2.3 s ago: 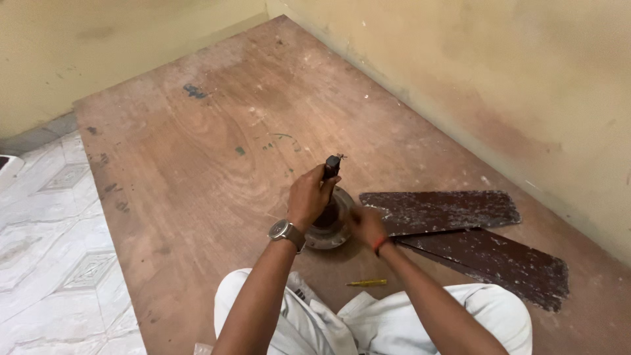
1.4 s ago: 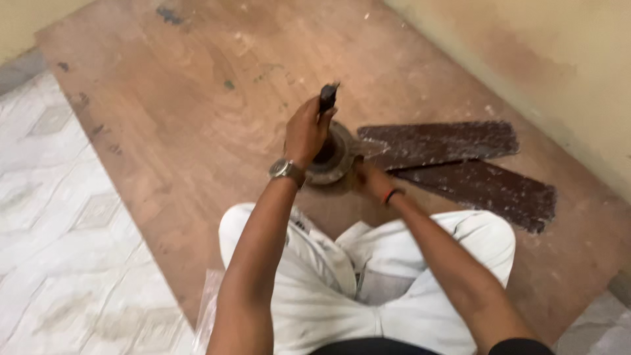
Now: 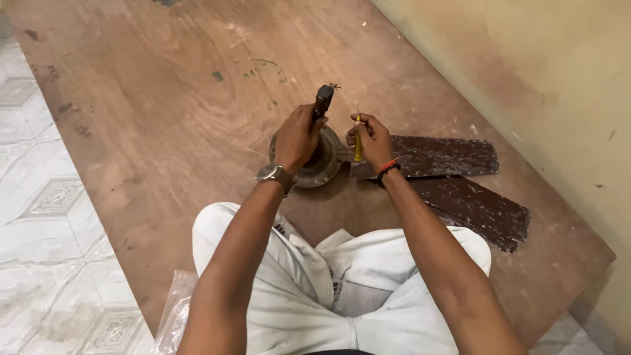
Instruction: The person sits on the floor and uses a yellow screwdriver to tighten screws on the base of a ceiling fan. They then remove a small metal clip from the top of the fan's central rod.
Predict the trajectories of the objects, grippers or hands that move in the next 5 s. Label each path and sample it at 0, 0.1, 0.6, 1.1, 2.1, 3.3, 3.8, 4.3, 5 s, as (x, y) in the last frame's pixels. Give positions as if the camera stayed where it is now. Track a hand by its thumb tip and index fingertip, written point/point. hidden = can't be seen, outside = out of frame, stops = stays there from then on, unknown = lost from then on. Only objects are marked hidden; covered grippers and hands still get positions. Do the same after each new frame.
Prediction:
yellow screwdriver: (358, 140) (357, 141) (360, 137) (362, 111) (364, 156) hidden hidden (347, 155) (348, 155)
left hand: (325, 118)/(318, 107) (324, 121)/(316, 108) (334, 106)/(324, 103) (340, 115)/(325, 104) (336, 99)/(325, 94) (352, 101)/(341, 108) (341, 96)/(329, 113) stops
right hand: (358, 122)/(353, 117) (358, 122)/(353, 117) (361, 121)/(356, 114) (364, 109)/(355, 107) (358, 156)/(360, 161) (357, 170)/(351, 154) (347, 153)/(347, 142) (353, 157)/(345, 140) (352, 150)/(348, 136)

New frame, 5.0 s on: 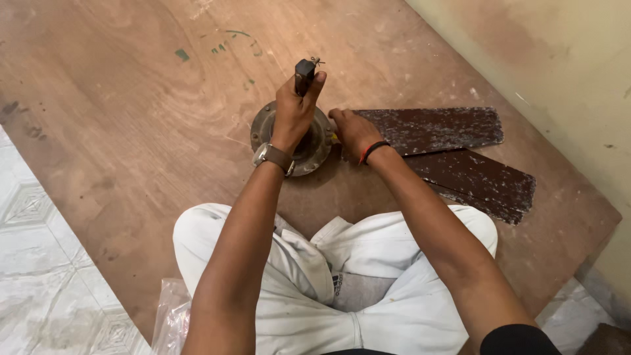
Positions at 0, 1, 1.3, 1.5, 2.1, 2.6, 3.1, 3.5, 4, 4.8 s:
yellow screwdriver: (334, 137) (334, 138) (333, 138) (334, 138) (334, 138) (334, 139) (334, 167) (334, 185) (342, 208) (345, 115)
right hand: (339, 131)/(332, 116) (339, 141)/(329, 118) (341, 142)/(330, 116) (337, 137)/(333, 115) (338, 135)/(330, 120) (335, 130)/(333, 127) (339, 143)/(330, 124) (349, 150)/(349, 146) (344, 207)/(333, 194) (349, 115)/(349, 102)

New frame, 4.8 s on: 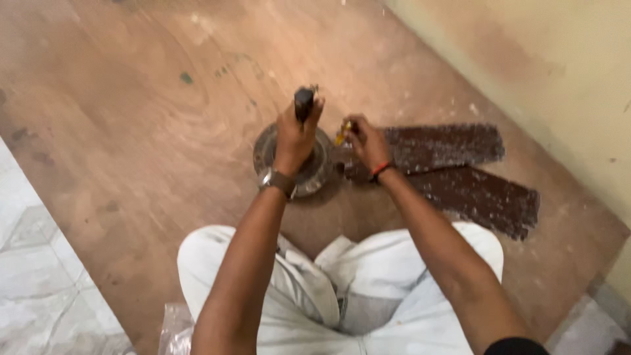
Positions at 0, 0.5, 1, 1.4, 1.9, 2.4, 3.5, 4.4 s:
left hand: (321, 101)/(314, 110) (321, 95)/(314, 113) (324, 99)/(318, 105) (321, 96)/(313, 111) (320, 96)/(312, 111) (316, 114)/(308, 129) (313, 113)/(307, 128) (320, 126)/(300, 118)
right hand: (348, 132)/(348, 119) (341, 132)/(343, 119) (341, 134)/(340, 122) (335, 136)/(330, 119) (337, 135)/(334, 118) (340, 134)/(337, 120) (341, 133)/(341, 120) (337, 133)/(334, 121)

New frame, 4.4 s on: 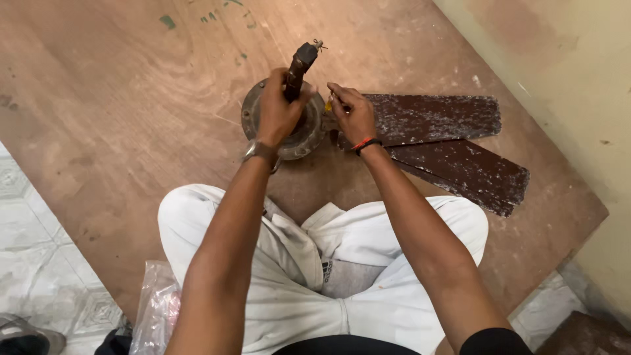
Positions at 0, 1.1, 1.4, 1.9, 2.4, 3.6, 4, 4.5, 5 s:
yellow screwdriver: (330, 102) (332, 105) (335, 105) (355, 107) (318, 171) (343, 107) (343, 110) (338, 105) (334, 109)
left hand: (313, 88)/(292, 77) (293, 156)/(254, 100) (293, 157)/(255, 99) (295, 146)/(255, 102) (295, 141)/(251, 101) (305, 152)/(261, 109) stops
right hand: (332, 97)/(329, 83) (335, 107)/(335, 88) (339, 102)/(335, 86) (367, 103)/(369, 91) (316, 132)/(312, 140) (344, 97)/(342, 92) (344, 102)/(345, 97) (342, 105)/(341, 81) (338, 106)/(338, 90)

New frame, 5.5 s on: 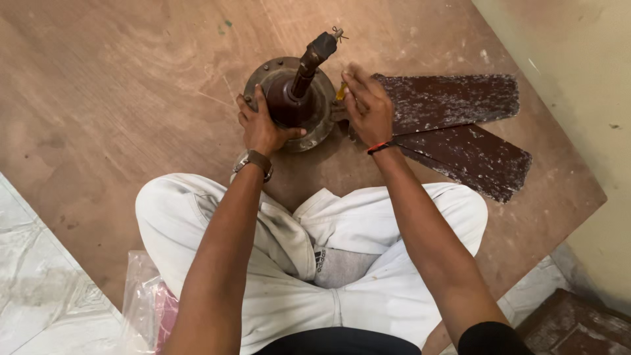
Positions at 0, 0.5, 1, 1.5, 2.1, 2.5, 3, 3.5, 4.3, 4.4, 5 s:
yellow screwdriver: (342, 91) (345, 91) (340, 96) (343, 92) (344, 92) (342, 92) hidden hidden (370, 167) (368, 168) (363, 160)
brown speckled fan blade: (436, 102) (436, 102) (436, 102) (436, 102) (436, 102) (436, 102) (436, 102) (436, 102) (429, 100) (431, 101) (447, 126)
small metal screw: hidden hidden hidden hidden hidden hidden (332, 104) (338, 101) (333, 164) (333, 164) (338, 163)
right hand: (347, 90)/(346, 72) (353, 92)/(351, 74) (349, 94)/(348, 75) (350, 91)/(349, 70) (350, 91)/(348, 70) (348, 92)/(348, 70) (337, 105)/(344, 100) (339, 104)/(343, 101) (368, 127)/(364, 136) (369, 131)/(368, 138) (343, 155)/(349, 155)

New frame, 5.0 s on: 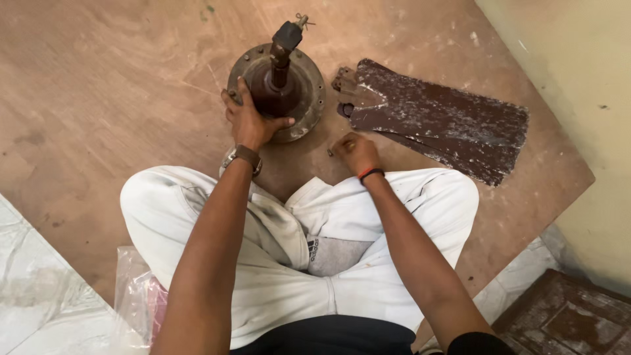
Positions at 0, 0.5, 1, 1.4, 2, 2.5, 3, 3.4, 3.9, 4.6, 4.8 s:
yellow screwdriver: (355, 149) (350, 142) (348, 112) hidden hidden hidden hidden (345, 125) (352, 121) (320, 134) (329, 142)
small metal screw: (330, 152) (336, 138) (331, 104) (324, 105) stops
left hand: (293, 124)/(236, 75) (276, 118)/(237, 70) (292, 123)/(246, 70) (292, 122)/(247, 69) (291, 122)/(247, 69) (291, 123)/(246, 69) (290, 123)/(245, 69) (288, 122)/(244, 69) (287, 120)/(242, 68) stops
right hand: (335, 144)/(341, 144) (337, 141)/(339, 135) (332, 109)/(333, 101) (331, 107)/(325, 98) (323, 106)/(326, 98) (326, 108)/(326, 97) (346, 103)/(347, 93) (344, 122)/(346, 111) (357, 123)/(362, 116) (327, 136)/(328, 131) (338, 140)/(338, 138)

